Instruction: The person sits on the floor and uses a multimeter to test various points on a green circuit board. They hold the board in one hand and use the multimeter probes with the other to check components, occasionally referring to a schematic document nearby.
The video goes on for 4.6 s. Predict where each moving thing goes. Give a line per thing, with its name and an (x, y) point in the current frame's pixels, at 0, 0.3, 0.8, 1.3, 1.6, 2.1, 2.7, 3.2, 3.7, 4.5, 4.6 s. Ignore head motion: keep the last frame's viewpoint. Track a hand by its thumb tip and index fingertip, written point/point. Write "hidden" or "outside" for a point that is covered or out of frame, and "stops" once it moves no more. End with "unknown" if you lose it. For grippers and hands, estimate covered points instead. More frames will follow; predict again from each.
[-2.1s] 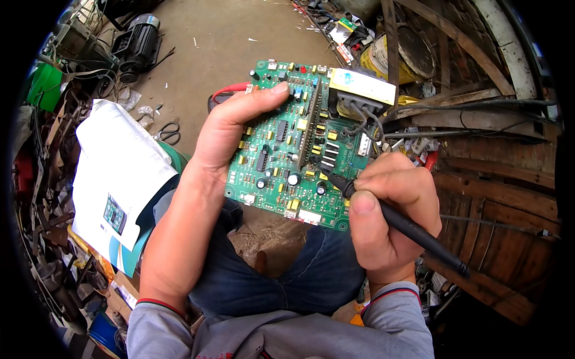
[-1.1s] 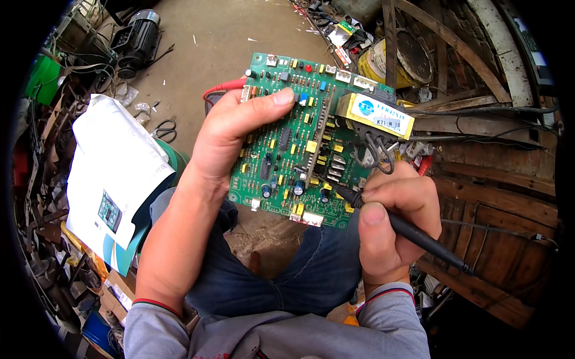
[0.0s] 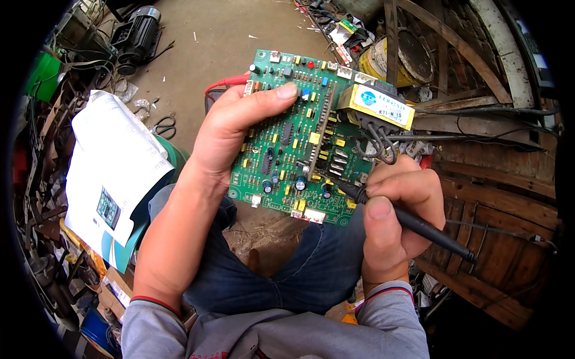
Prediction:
green circuit board: (305, 137) (305, 135) (395, 184) (252, 240) (250, 233) (250, 229) (251, 230) (250, 230) (248, 235) stops
black multimeter probe: (403, 217) (406, 213) (463, 214) (334, 269) (331, 271) (333, 265) stops
red multimeter probe: (236, 80) (236, 80) (344, 127) (188, 219) (186, 213) (186, 209) (186, 211) (186, 211) (184, 220) stops
left hand: (291, 82)/(313, 89) (294, 81)/(316, 89) (409, 142)/(404, 122) (227, 215)/(237, 198) (219, 207)/(239, 194) (219, 203)/(240, 193) (223, 204)/(240, 194) (221, 204)/(237, 192) (196, 205)/(232, 190) stops
right hand: (372, 194)/(384, 188) (376, 193)/(386, 183) (481, 212)/(470, 206) (327, 268)/(320, 255) (326, 270)/(320, 255) (329, 261)/(323, 247) (329, 256)/(322, 244) stops

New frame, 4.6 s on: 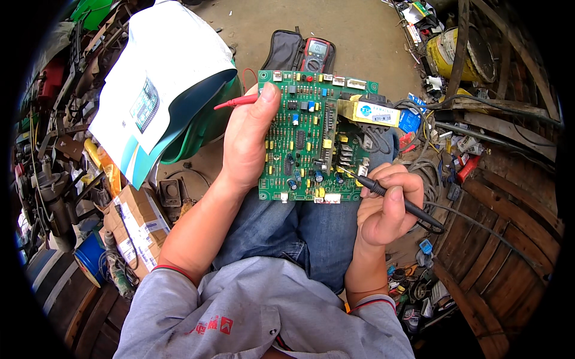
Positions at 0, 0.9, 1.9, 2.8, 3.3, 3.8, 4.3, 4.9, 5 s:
green circuit board: (315, 136) (316, 137) (316, 137) (316, 138) (315, 138) (313, 139) (311, 136) (303, 131) (303, 131)
red multimeter probe: (243, 101) (243, 99) (238, 101) (227, 105) (226, 104) (226, 104) (241, 96) (230, 100) (230, 100)
left hand: (270, 78)/(307, 82) (271, 77)/(311, 83) (248, 74)/(306, 83) (222, 75)/(298, 76) (222, 79)/(300, 84) (230, 77)/(297, 81) (265, 84)/(297, 84) (258, 90)/(287, 85) (257, 90)/(287, 84)

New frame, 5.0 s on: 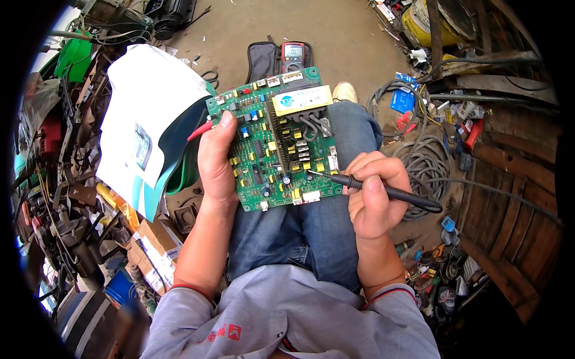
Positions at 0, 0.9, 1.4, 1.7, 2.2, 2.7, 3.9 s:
left hand: (223, 114)/(253, 99) (220, 112)/(251, 99) (215, 114)/(254, 95) (203, 118)/(257, 97) (204, 119)/(256, 100) (202, 117)/(252, 94) (198, 111)/(248, 92)
right hand: (371, 179)/(363, 172) (374, 184)/(367, 182) (377, 188)/(371, 183) (378, 185)/(372, 183) (377, 184)/(370, 181) stops

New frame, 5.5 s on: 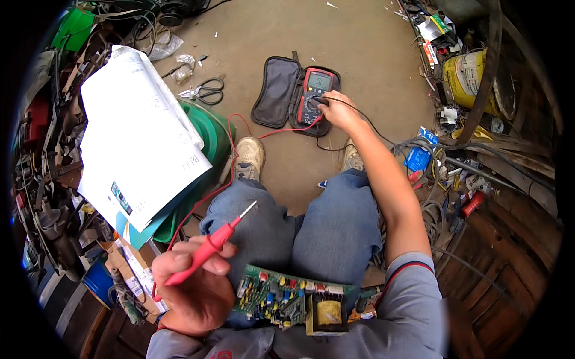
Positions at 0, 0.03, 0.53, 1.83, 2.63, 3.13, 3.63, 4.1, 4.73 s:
black multimeter probe: (323, 101) (322, 102) (316, 104) (437, 234) (343, 347) (330, 343) stops
red multimeter probe: (208, 248) (209, 244) (203, 228) (191, 228) outside (277, 351) (279, 346) stops
left hand: (165, 299)/(188, 253) (164, 298)/(187, 252) (142, 266)/(174, 223) (143, 268)/(163, 216) outside/(250, 352) (285, 337)/(295, 345) (286, 330)/(298, 339) (290, 331)/(303, 338) (289, 331)/(303, 339)
right hand: (320, 106)/(324, 100) (319, 107)/(323, 102) (319, 114)/(316, 109) (479, 229)/(433, 205) (339, 351)/(351, 336) (317, 327)/(332, 329) stops

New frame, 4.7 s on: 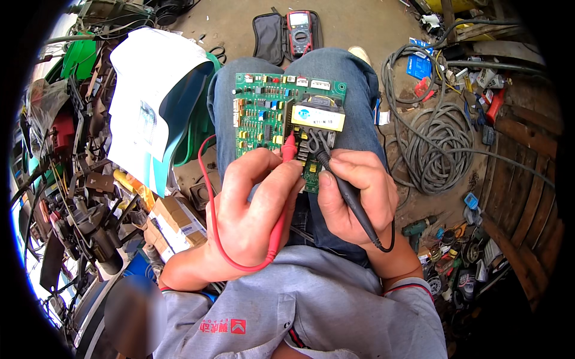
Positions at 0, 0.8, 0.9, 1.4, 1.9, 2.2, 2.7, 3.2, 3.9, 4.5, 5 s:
black multimeter probe: (350, 197) (348, 196) (348, 196) (346, 193) (346, 193) (347, 193) (347, 193) (344, 191) (373, 241) (299, 214) (272, 148)
red multimeter probe: (283, 197) (288, 198) (289, 198) (287, 197) (288, 196) (288, 196) (280, 193) (281, 187) (279, 193) (274, 232) (314, 148)
left hand: (292, 181)/(300, 161) (287, 191)/(300, 168) (287, 191)/(301, 168) (286, 188)/(299, 165) (288, 185)/(300, 163) (292, 182)/(300, 160) (289, 168)/(296, 152) (288, 168)/(294, 152) (291, 196)/(295, 170) (288, 252)/(284, 240) (283, 252)/(244, 183)

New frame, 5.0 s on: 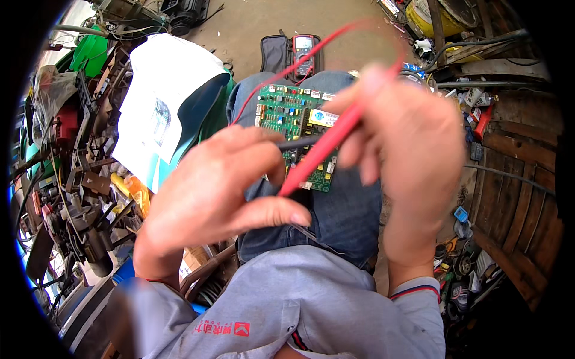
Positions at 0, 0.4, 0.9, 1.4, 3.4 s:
black multimeter probe: (292, 144) (221, 160) (276, 222) (286, 198) (297, 187)
red multimeter probe: (331, 139) (488, 86) (422, 212) (360, 200) hidden
left hand: (297, 235)/(264, 175) (232, 180)/(234, 147) (282, 241)/(283, 227) (292, 198)/(298, 171) (296, 181)/(310, 154)
right hand: (377, 66)/(348, 106) (506, 91)/(495, 90) (450, 219)/(435, 204) (350, 191)/(359, 177) unknown

